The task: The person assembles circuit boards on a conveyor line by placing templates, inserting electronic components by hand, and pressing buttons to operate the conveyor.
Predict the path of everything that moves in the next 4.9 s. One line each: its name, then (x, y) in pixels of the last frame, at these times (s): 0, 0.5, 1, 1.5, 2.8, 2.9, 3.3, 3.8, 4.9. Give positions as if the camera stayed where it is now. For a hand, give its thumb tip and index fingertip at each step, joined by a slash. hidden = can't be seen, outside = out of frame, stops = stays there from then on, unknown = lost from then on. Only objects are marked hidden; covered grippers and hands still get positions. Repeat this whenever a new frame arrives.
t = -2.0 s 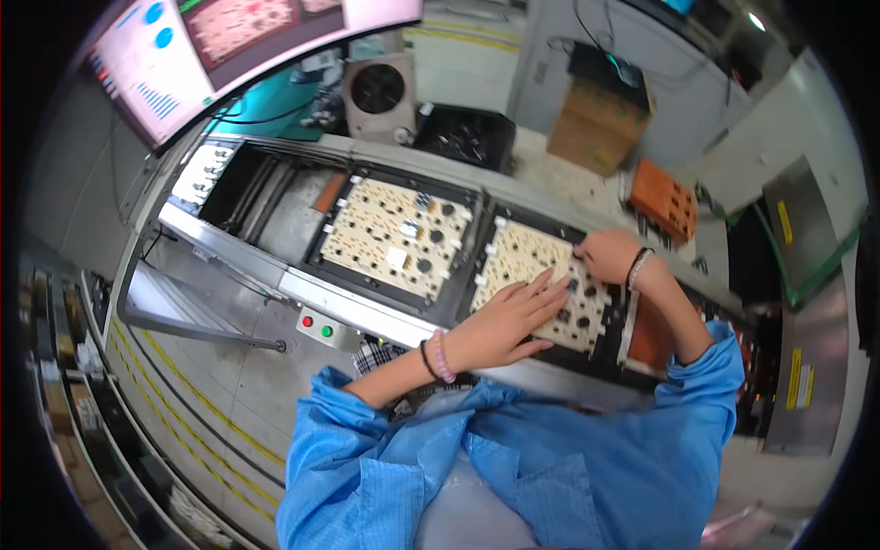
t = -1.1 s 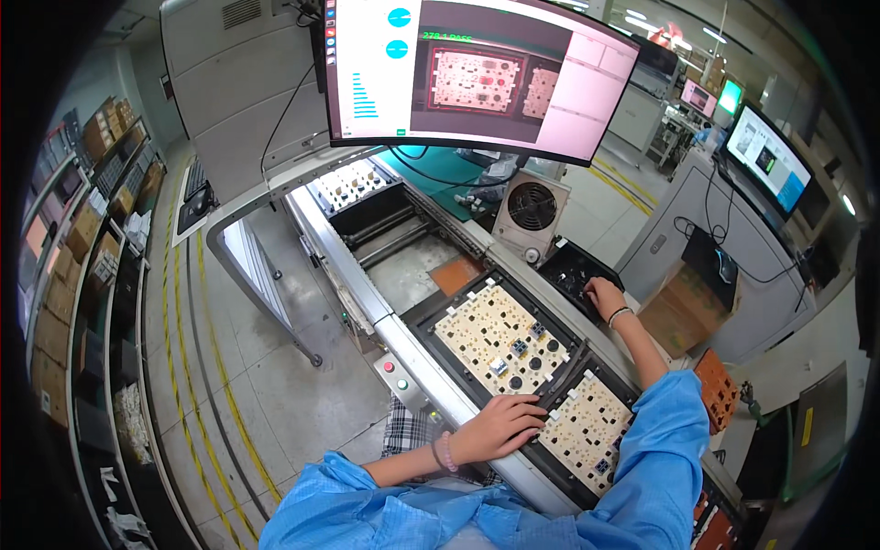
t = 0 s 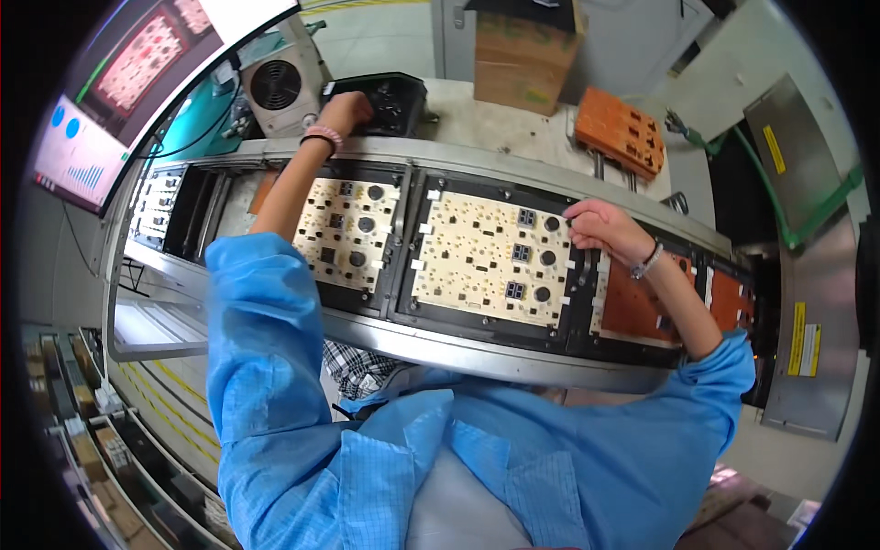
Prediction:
orange perforated template: (620, 131) (620, 131) (620, 131) (620, 131) (620, 131) (620, 131) (620, 131) (620, 131) (585, 115)
small black component: (567, 220) (558, 231) (551, 230) hidden hidden hidden hidden hidden hidden
small black component: (369, 113) (486, 197) (539, 257) (560, 269) hidden hidden hidden hidden hidden
left hand: (364, 114)/(369, 112) (476, 199)/(483, 190) (532, 259)/(533, 252) (539, 263)/(550, 266) (473, 283)/(499, 270) (458, 286)/(482, 275) (423, 297)/(446, 287) (378, 303)/(399, 291) (344, 302)/(353, 288)
right hand: (574, 221)/(564, 212) (565, 244)/(565, 240) (562, 242)/(564, 236) (593, 200)/(577, 184) (562, 306)/(562, 301) (561, 310)/(561, 306) (563, 318)/(557, 312) (566, 317)/(558, 308) (590, 148)/(589, 122)

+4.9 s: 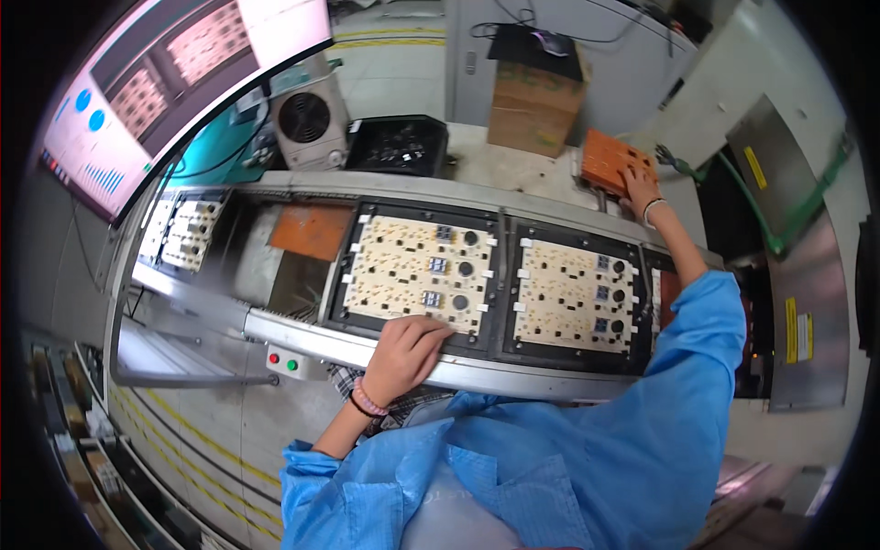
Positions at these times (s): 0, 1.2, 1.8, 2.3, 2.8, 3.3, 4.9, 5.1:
orange perforated template: (617, 164) (585, 296) (585, 297) (587, 297) (569, 297) stops
left hand: (437, 346)/(451, 331) (529, 344)/(560, 322) (544, 382)/(559, 331) (540, 375)/(555, 326) (430, 283)/(428, 245) (392, 250)/(373, 215) (372, 236)/(371, 216) (373, 228)/(372, 218)
right hand: (624, 195)/(622, 170) (604, 257)/(595, 249) (623, 260)/(616, 237) (635, 240)/(639, 238) (557, 268)/(548, 256) (517, 260)/(501, 240) (561, 264)/(537, 243) (560, 263)/(535, 244)

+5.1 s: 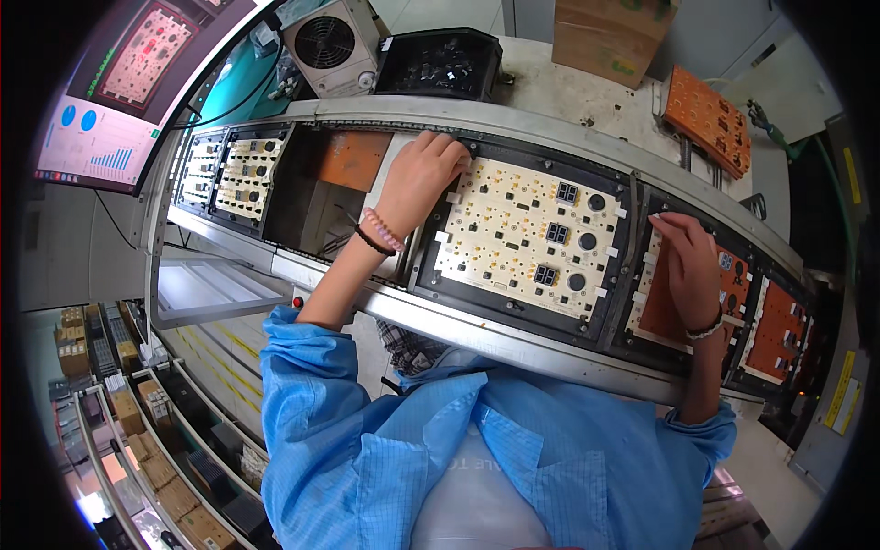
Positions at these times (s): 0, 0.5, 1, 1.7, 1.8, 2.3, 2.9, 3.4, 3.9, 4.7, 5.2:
small white connector: (462, 168) (465, 167) (463, 167) (367, 225) (358, 226) (352, 237) (310, 122) hidden hidden hidden hidden
left hand: (463, 168)/(463, 157) (461, 167)/(462, 155) (458, 178)/(455, 162) (357, 244)/(345, 215) (351, 246)/(338, 216) (338, 254)/(323, 220) (293, 118)/(305, 116) (330, 128)/(332, 110) (446, 237)/(455, 189) (442, 293)/(444, 234) (445, 286)/(446, 234)
right hand: (678, 246)/(658, 219) (681, 243)/(661, 215) (672, 241)/(656, 213) (652, 217)/(656, 200) (650, 214)/(655, 200) (645, 210)/(654, 202) (643, 219)/(639, 184) (641, 220)/(641, 188) (655, 243)/(655, 208) (625, 262)/(618, 232) (613, 277)/(614, 244)

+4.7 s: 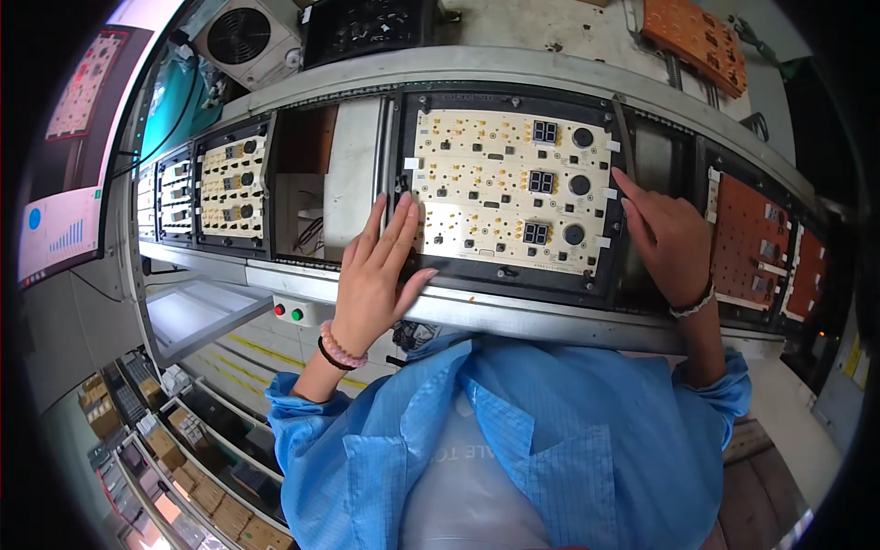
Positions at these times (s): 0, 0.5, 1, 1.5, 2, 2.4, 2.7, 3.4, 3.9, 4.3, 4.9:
black carrier tray with cream circuit board: (512, 188) (513, 188) (506, 190) (505, 185) (532, 171) (427, 183) (401, 194) (402, 211) (402, 211) hidden hidden
left hand: (428, 268)/(416, 205) (429, 260)/(417, 205) (421, 260)/(405, 207) (400, 253)/(380, 205) (326, 319)/(324, 307) (361, 297)/(325, 295) (364, 314)/(327, 320) (387, 312)/(368, 314) (405, 306)/(410, 298) (263, 434)/(262, 422) (219, 447)/(221, 443)
right hand: (630, 206)/(616, 172) (618, 223)/(614, 186) (625, 250)/(611, 214) (628, 193)/(623, 159) (653, 135)/(667, 95) (579, 150)/(575, 67) (572, 166)/(566, 68) (618, 336)/(606, 299) (626, 339)/(620, 312) (448, 158)/(430, 155) (239, 362)/(245, 366)

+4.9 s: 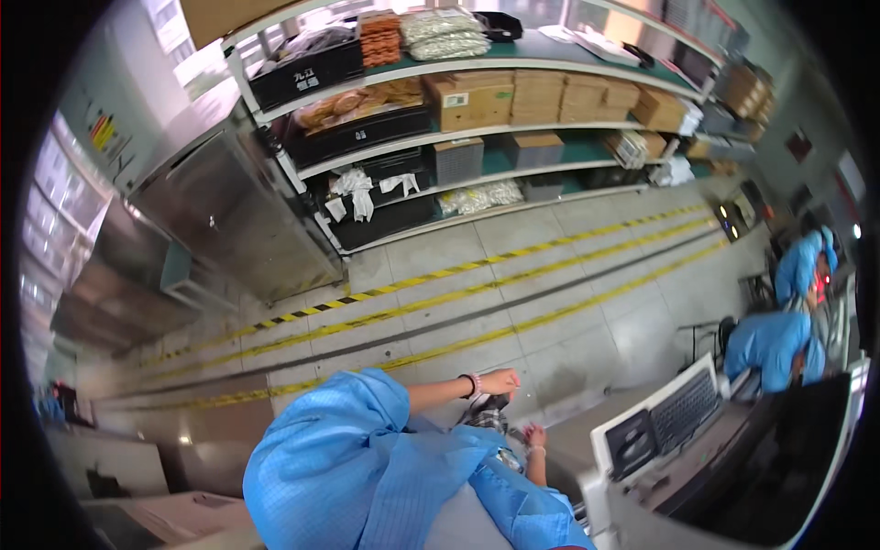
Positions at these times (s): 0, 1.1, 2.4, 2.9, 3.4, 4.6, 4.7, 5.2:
small white connector: hidden hidden hidden hidden hidden (798, 396) (785, 407) (730, 314)
left hand: (514, 388)/(517, 385) (565, 201)/(566, 204) (715, 257)/(712, 255) (720, 276)/(714, 277) (748, 303)/(743, 305) (737, 297)/(732, 298) (736, 291)/(730, 291) (745, 304)/(743, 312)
right hand: (534, 420)/(528, 419) (662, 361)/(655, 359) (746, 394)/(745, 397) (805, 408)/(805, 406) (800, 399)/(800, 399) (800, 394)/(797, 394) (787, 406)/(785, 405) (732, 315)/(729, 314)

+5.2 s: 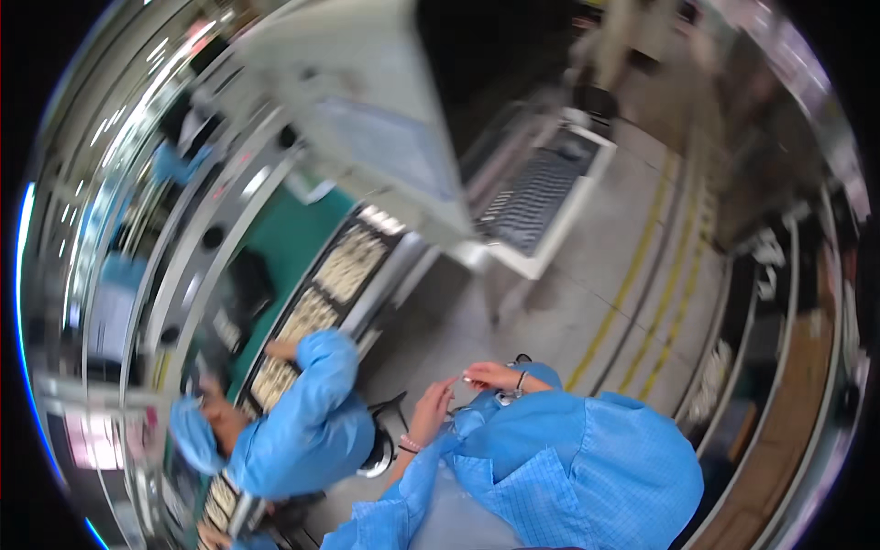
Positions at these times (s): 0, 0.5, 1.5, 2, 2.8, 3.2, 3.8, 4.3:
small white connector: (465, 377) (643, 326) (605, 145) (600, 161) (582, 104) (580, 117) (579, 94) hidden
left hand: (451, 394)/(453, 377) (650, 327)/(649, 323) (600, 138)/(602, 145) (594, 158)/(599, 162) (582, 102)/(581, 102) (581, 116)/(577, 116) (579, 94)/(576, 94) (574, 102)/(570, 100)
right hand: (467, 372)/(463, 379) (644, 323)/(630, 323) (656, 149)/(654, 153) (619, 112)/(612, 112) (595, 100)/(592, 102) (587, 94)/(586, 99) (566, 93)/(562, 93) (564, 94)/(561, 94)

